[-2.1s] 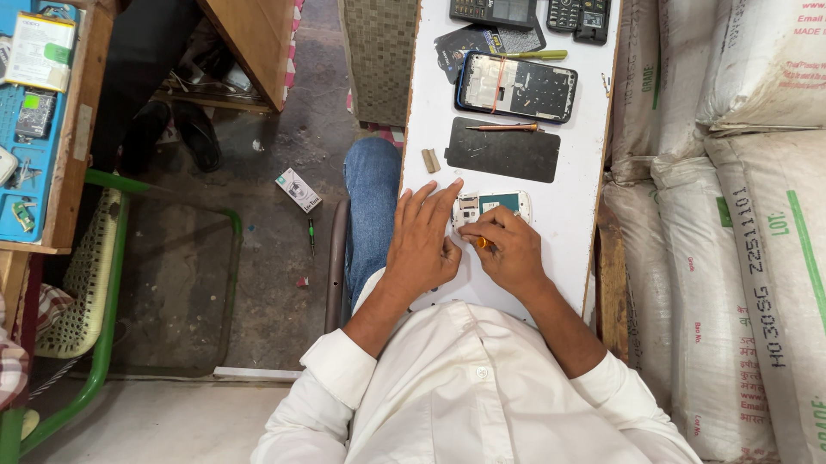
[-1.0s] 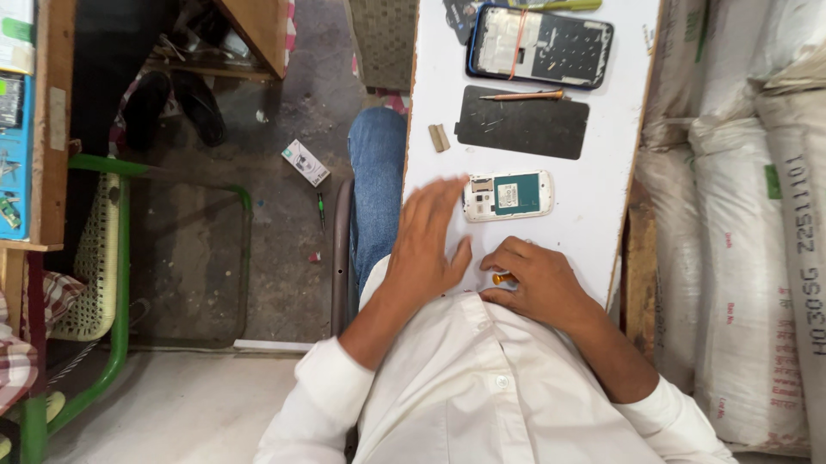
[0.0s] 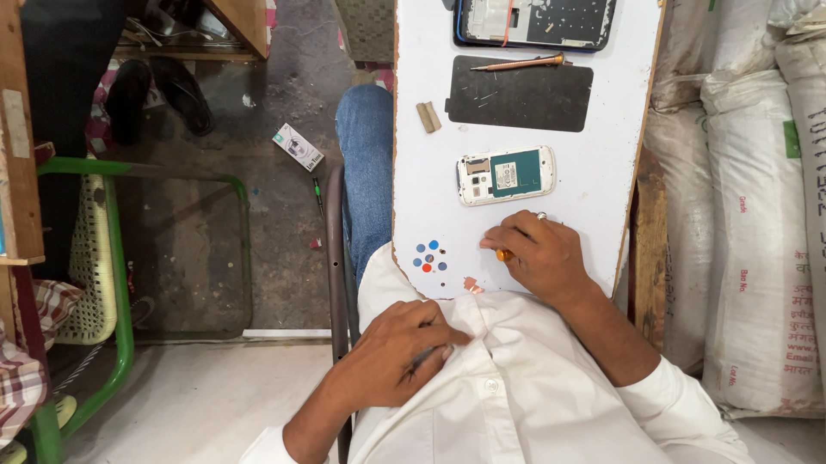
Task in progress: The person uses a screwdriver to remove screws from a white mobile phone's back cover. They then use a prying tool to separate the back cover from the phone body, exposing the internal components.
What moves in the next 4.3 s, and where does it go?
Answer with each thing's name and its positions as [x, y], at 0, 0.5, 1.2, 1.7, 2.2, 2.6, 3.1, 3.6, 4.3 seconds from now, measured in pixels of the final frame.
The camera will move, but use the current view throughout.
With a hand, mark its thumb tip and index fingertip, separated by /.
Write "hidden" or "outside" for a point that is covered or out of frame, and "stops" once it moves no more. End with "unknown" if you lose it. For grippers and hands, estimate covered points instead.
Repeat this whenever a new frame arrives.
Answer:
orange screwdriver: [503, 255] [520, 252] [500, 255] [511, 255] [527, 254] [509, 256] [498, 257] [518, 235] [531, 231]
left hand: [441, 354]/[464, 343] [440, 342]/[460, 332] [448, 300]/[454, 269] [447, 226]/[446, 209] [443, 227]/[444, 214] stops
right hand: [488, 243]/[492, 240] [512, 247]/[497, 235] [500, 244]/[494, 241] [503, 235]/[492, 228] [515, 242]/[502, 233] [506, 245]/[491, 243] [496, 240]/[491, 234] [516, 227]/[500, 218] [530, 231]/[515, 216]

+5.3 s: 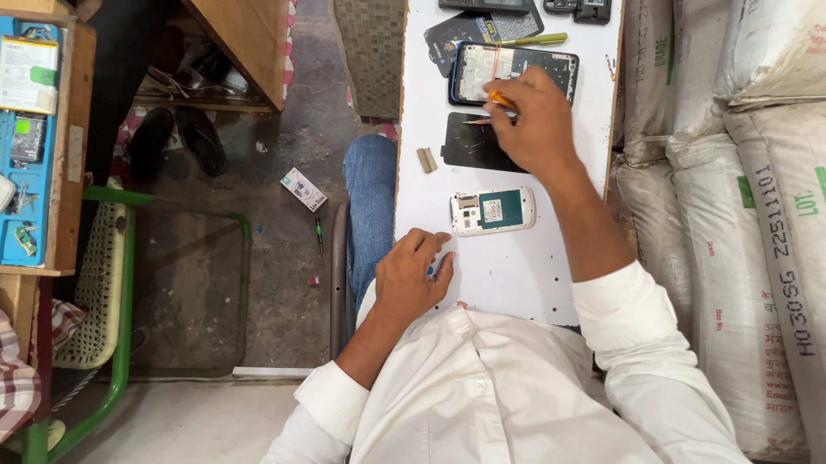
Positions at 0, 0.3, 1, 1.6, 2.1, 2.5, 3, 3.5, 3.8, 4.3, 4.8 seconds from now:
orange screwdriver: [499, 99] [470, 100] [463, 94] [497, 93] [598, 191] [598, 200] [577, 210] [547, 219] [506, 231] [483, 244] [479, 245]
right hand: [489, 106]/[488, 87] [460, 106]/[462, 88] [457, 103]/[465, 94] [492, 99]/[501, 94] [553, 185]/[568, 177] [548, 193]/[569, 184] [537, 196]/[558, 188] [522, 210]/[525, 203] [501, 231]/[497, 223] [472, 239]/[473, 231] [470, 238]/[468, 207]

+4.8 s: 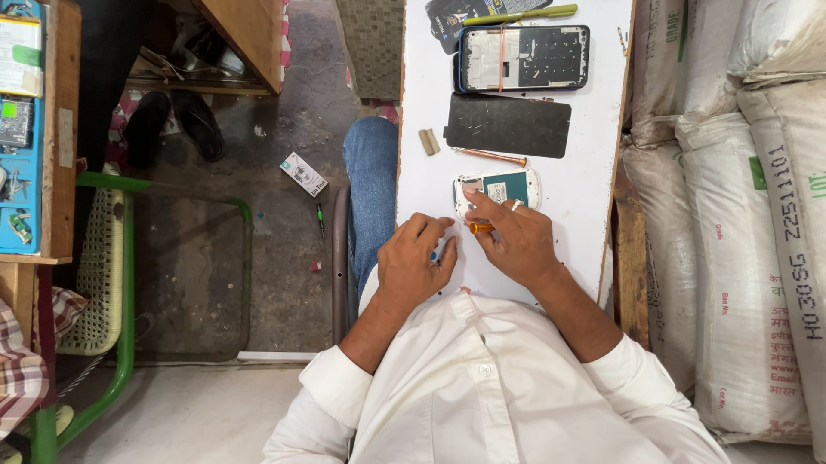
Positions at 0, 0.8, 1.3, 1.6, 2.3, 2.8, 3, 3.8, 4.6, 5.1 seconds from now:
orange screwdriver: [480, 228] [484, 221] [526, 205] [515, 204] [507, 199] stops
left hand: [454, 238]/[451, 224] [455, 239]/[452, 223] [473, 232]/[456, 168] [474, 232]/[458, 172] [470, 226]/[460, 181] stops
right hand: [472, 221]/[469, 189] [476, 224]/[477, 188] [505, 213]/[518, 197] [496, 214]/[541, 187] [488, 211]/[526, 188] stops

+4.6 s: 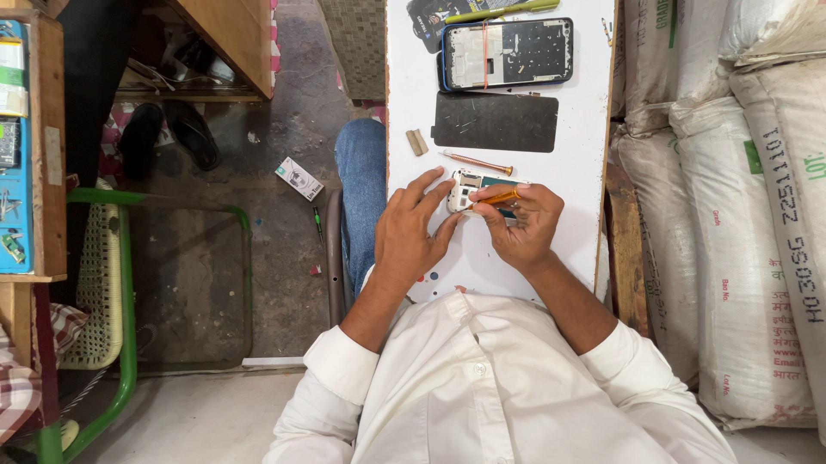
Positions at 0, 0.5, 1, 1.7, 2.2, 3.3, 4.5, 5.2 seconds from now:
orange screwdriver: [496, 197] [495, 195] [501, 198] [497, 198] [495, 199] [484, 211] [456, 185] [436, 188]
white mobile phone with open back: [490, 197] [489, 198] [489, 198] [489, 198] [490, 197] [492, 196] [472, 175] [472, 171]
left hand: [461, 219]/[452, 182] [459, 220]/[451, 182] [460, 219]/[452, 183] [459, 219]/[452, 182] [458, 220]/[451, 181] [458, 220]/[451, 182] [445, 209]/[443, 153] [442, 206]/[431, 152]
right hand: [479, 208]/[516, 190] [479, 206]/[515, 187] [484, 207]/[522, 192] [480, 207]/[515, 192] [478, 208]/[513, 193] [468, 221]/[498, 205] [436, 209]/[458, 182] [435, 204]/[441, 181]

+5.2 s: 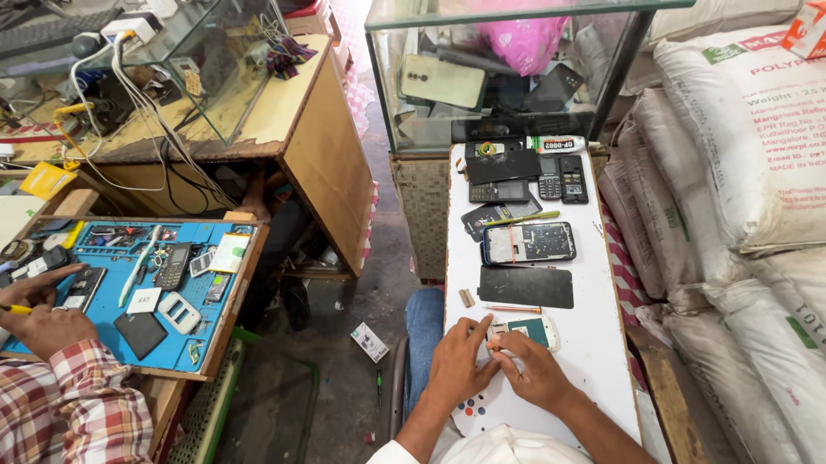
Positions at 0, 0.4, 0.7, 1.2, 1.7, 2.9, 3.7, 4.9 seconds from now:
orange screwdriver: [494, 345] [496, 349] [500, 345] hidden hidden [504, 326] [511, 333] hidden
white mobile phone with open back: [523, 334] [527, 338] [521, 335] [524, 335] [521, 339] [513, 314] [526, 329] [528, 328]
left hand: [500, 362]/[490, 317] [500, 363]/[494, 321] [501, 360]/[491, 320] [499, 362]/[491, 320] [501, 361]/[493, 322] [499, 340]/[485, 303] [508, 354]/[497, 313] [509, 355]/[501, 316]
right hand: [494, 360]/[497, 338] [495, 361]/[495, 336] [495, 355]/[497, 334] [494, 359]/[494, 337] [499, 357]/[497, 338] [491, 335]/[506, 316] [498, 353]/[511, 328] [502, 351]/[508, 334]

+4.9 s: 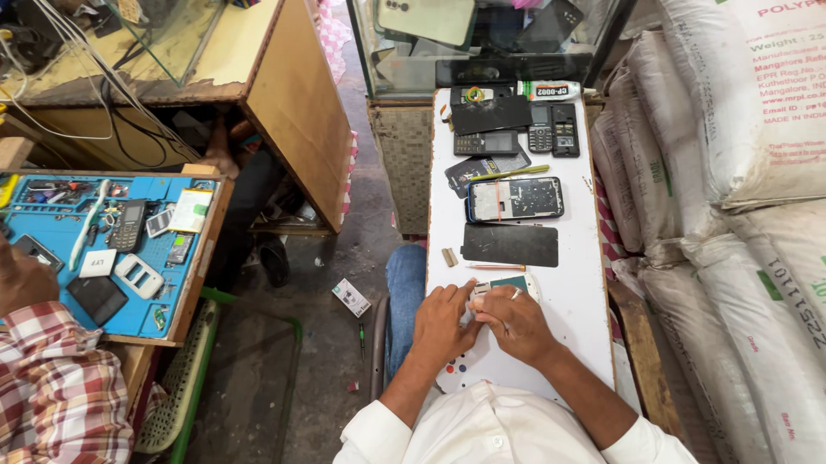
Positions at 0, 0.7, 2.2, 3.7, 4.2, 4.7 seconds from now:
orange screwdriver: hidden hidden [503, 305] [551, 283] [571, 280] [566, 277]
left hand: [484, 317]/[476, 278] [483, 320]/[476, 279] [491, 330]/[480, 287] [488, 318]/[481, 285] [474, 307]/[474, 296] [483, 316]/[471, 317]
right hand: [476, 315]/[483, 299] [474, 317]/[488, 299] [497, 317]/[517, 291] [539, 289]/[575, 265] [563, 282]/[607, 262] [555, 280]/[595, 259]

